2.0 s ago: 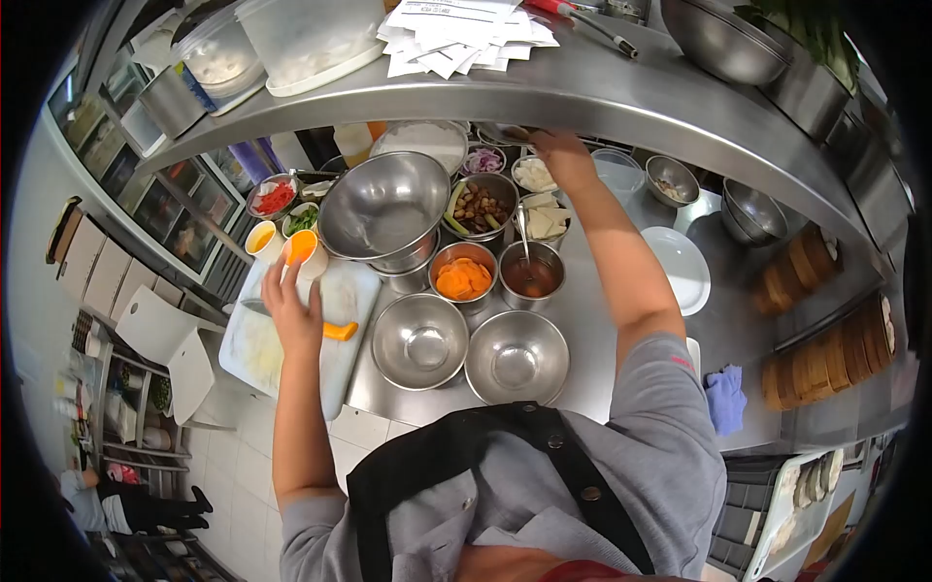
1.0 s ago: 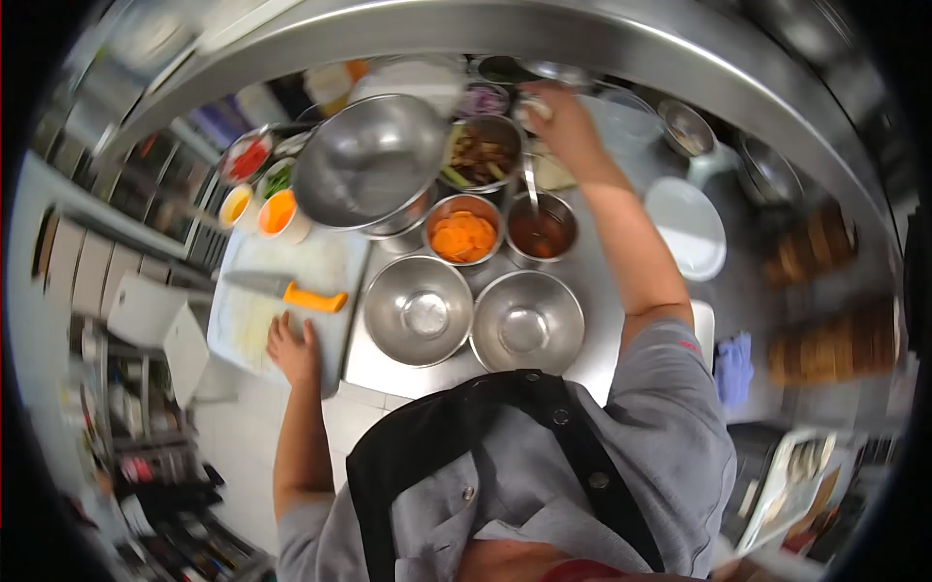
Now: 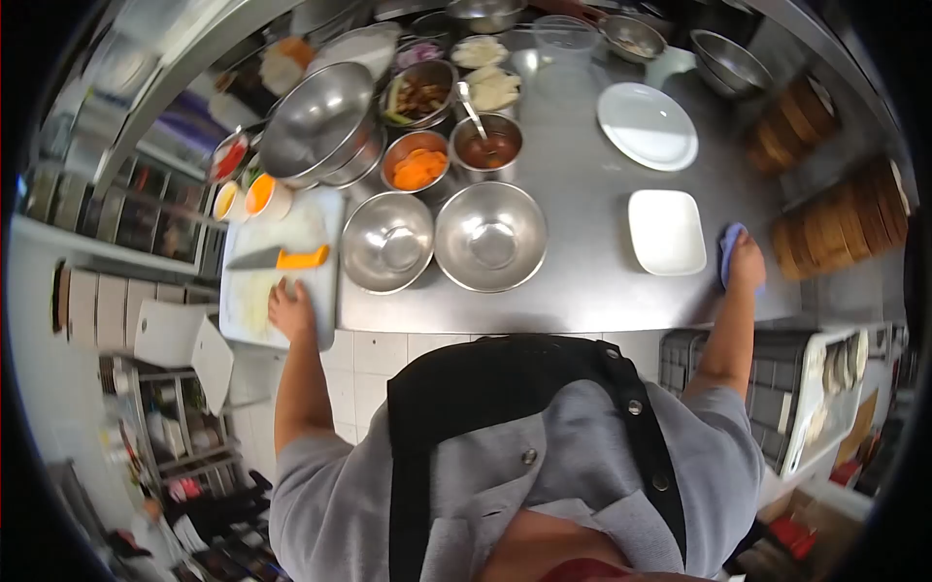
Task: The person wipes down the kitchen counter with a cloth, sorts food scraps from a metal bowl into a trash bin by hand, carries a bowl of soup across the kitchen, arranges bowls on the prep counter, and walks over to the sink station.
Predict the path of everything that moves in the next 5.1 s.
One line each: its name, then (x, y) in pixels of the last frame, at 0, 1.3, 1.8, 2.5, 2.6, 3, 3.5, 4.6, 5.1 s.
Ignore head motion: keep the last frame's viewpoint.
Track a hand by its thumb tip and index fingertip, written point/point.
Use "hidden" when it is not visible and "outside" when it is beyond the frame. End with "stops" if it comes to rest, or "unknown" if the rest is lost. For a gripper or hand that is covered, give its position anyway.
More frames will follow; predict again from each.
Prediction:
blue-purple cleaning cloth: (735, 255) (571, 288) (410, 312) (773, 298) (776, 291) (776, 286) (778, 285) (642, 240) (744, 298)
white square dish: (667, 231) (667, 231) (667, 231) (667, 231) (667, 231) (671, 234) (747, 197) (763, 216) (763, 216)
left hand: (297, 282)/(281, 280) (300, 288)/(283, 279) (374, 297)/(373, 289) (446, 352)/(444, 340) (464, 354)/(463, 343) (642, 249)/(628, 241) (725, 205)/(729, 199) (561, 368)/(564, 364) (471, 382)/(474, 377)
right hand: (743, 230)/(745, 240) (554, 281)/(558, 252) (394, 345)/(375, 324) (767, 279)/(783, 271) (772, 272)/(789, 265) (765, 267)/(777, 263) (765, 266)/(776, 262) (620, 250)/(616, 226) (740, 300)/(737, 285)

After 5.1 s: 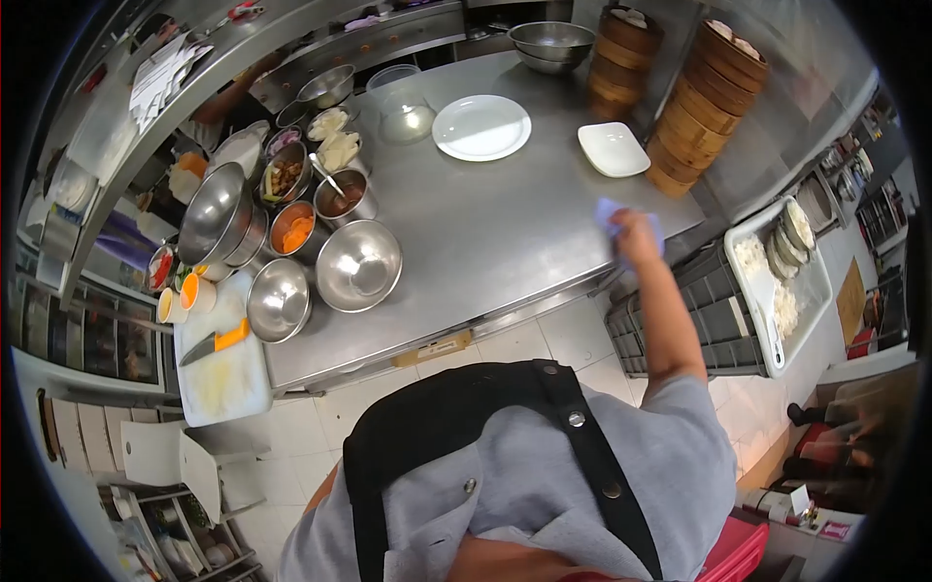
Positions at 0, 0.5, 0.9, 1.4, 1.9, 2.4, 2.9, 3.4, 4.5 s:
blue-purple cleaning cloth: (628, 230) (659, 203) (661, 211) (661, 211) (661, 211) (661, 211) (661, 211) (661, 211) hidden
left hand: (394, 402)/(397, 398) (376, 426)/(375, 421) (346, 434)/(342, 427) (406, 388)/(399, 394) (589, 407)/(588, 404) (771, 448)/(768, 443) (852, 384)/(848, 369) (820, 355)/(816, 353) (832, 288)/(828, 287)
right hand: (625, 234)/(614, 222) (630, 197)/(645, 183) (607, 239)/(622, 219) (538, 394)/(539, 381) (628, 520)/(629, 517) (696, 469)/(695, 467) (733, 488)/(731, 487) (769, 460)/(766, 458) (831, 385)/(828, 386)

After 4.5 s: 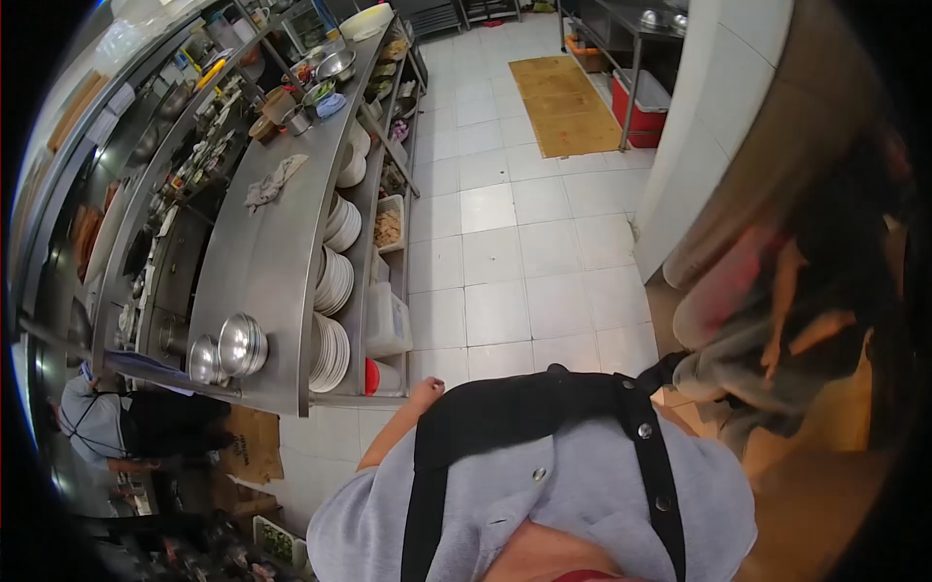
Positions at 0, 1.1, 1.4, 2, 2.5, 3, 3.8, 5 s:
left hand: (445, 389)/(442, 387) (441, 163)/(438, 168) (442, 162)/(438, 168) (446, 93)/(441, 100) (486, 48)/(483, 52) (498, 30)/(496, 33) outside outside
right hand: (634, 400)/(633, 401) (599, 193)/(597, 196) (566, 115)/(560, 117) (565, 93)/(566, 96) (553, 70)/(552, 71) (558, 46)/(558, 48) outside outside

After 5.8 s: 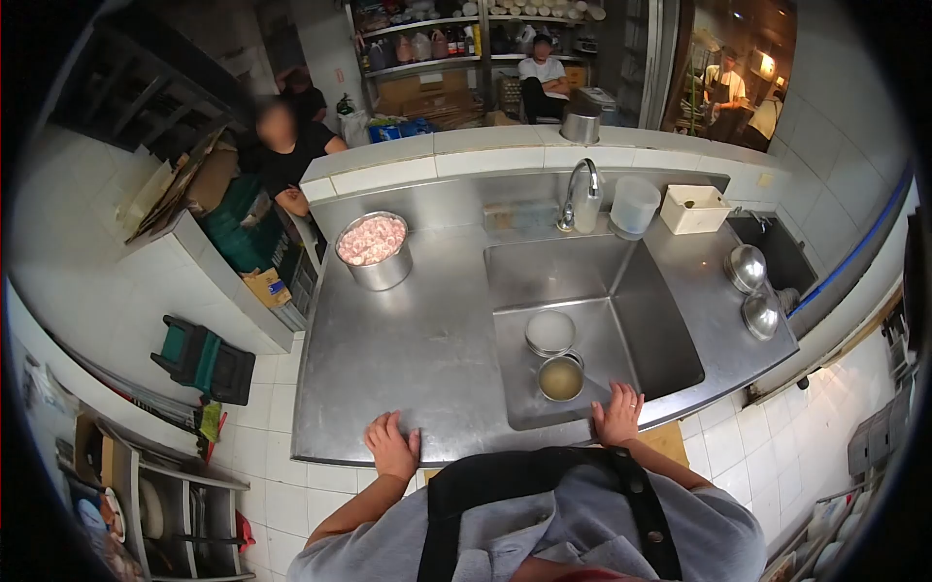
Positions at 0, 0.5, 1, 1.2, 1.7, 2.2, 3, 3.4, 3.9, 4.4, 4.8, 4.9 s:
left hand: (415, 432)/(396, 413) (412, 432)/(395, 413) (419, 433)/(397, 413) (419, 432)/(398, 413) (412, 433)/(394, 415) (410, 434)/(395, 418) (411, 437)/(403, 440) (417, 423)/(409, 403) (485, 432)/(486, 409) (464, 425)/(462, 402) (445, 417)/(440, 395) (443, 414)/(439, 391)
right hand: (595, 406)/(615, 384) (599, 406)/(615, 387) (593, 408)/(615, 385) (596, 409)/(614, 385) (599, 405)/(619, 383) (599, 403)/(618, 383) (600, 404)/(619, 384) (600, 408)/(615, 386) (605, 523)/(621, 520) (582, 541)/(589, 544) (532, 526)/(537, 520) (529, 527)/(534, 521)

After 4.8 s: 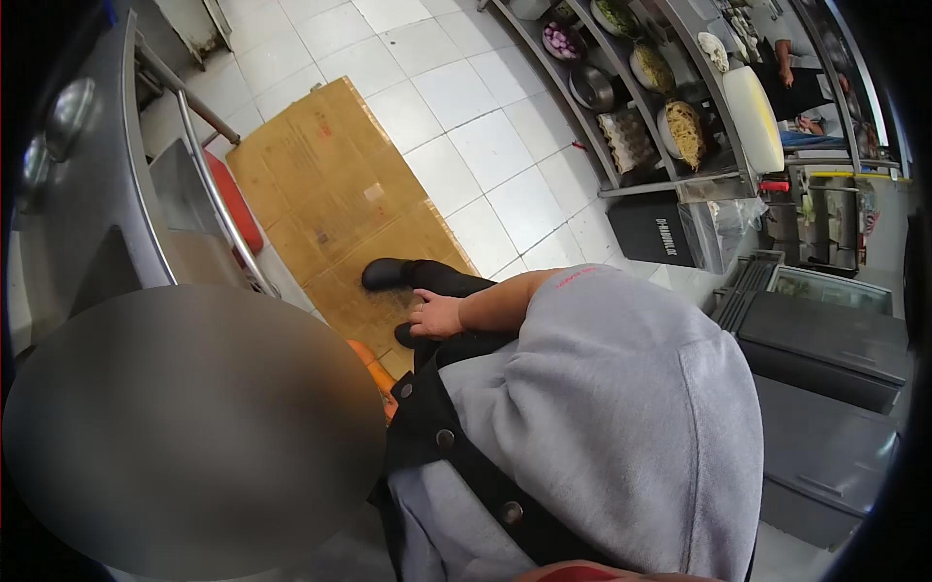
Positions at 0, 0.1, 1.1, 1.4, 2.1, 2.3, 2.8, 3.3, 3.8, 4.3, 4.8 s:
left hand: (372, 523)/(354, 533) (371, 526)/(352, 535) (432, 578)/outside (433, 579)/outside (437, 581)/outside outside (551, 526)/(548, 531) (425, 569)/(426, 561) (432, 579)/outside stops
right hand: (429, 334)/(418, 329) (431, 334)/(420, 330) (217, 454)/(183, 470) (228, 448)/(196, 460) (220, 448)/(196, 450) (216, 446)/(194, 448) (199, 332)/(168, 318) (219, 443)/(189, 445) (209, 444)/(172, 436) stops

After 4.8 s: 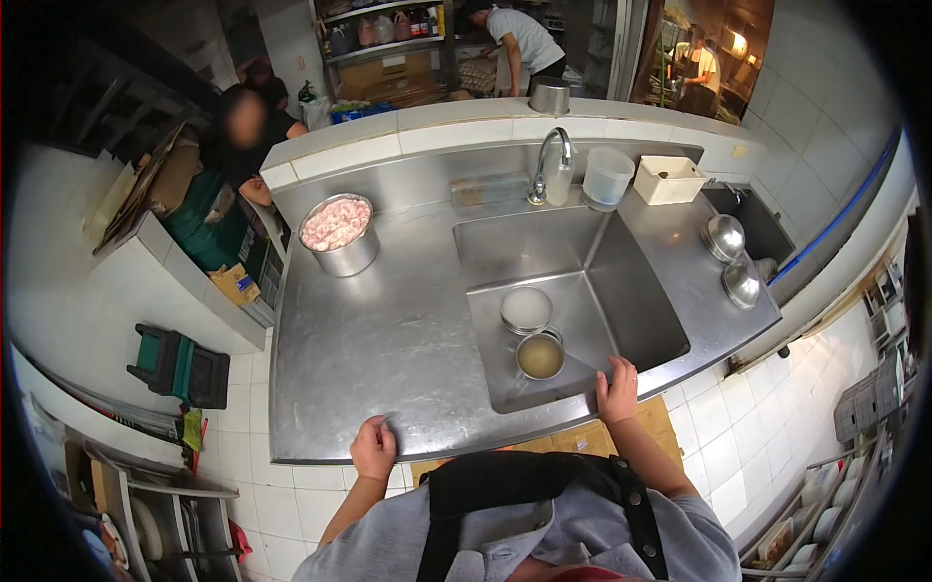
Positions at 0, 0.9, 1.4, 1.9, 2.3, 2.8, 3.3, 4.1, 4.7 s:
left hand: (384, 427)/(381, 420) (395, 431)/(387, 445) (399, 433)/(390, 443) (421, 345)/(414, 350) (551, 136)/(543, 104) (525, 143)/(518, 111) (517, 145)/(509, 116) (528, 147)/(521, 118) (432, 395)/(430, 367)
right hand: (600, 375)/(614, 358) (602, 375)/(611, 360) (598, 375)/(605, 360) (586, 391)/(586, 376) (614, 384)/(613, 369) (614, 390)/(611, 373) (613, 388)/(612, 370) stops

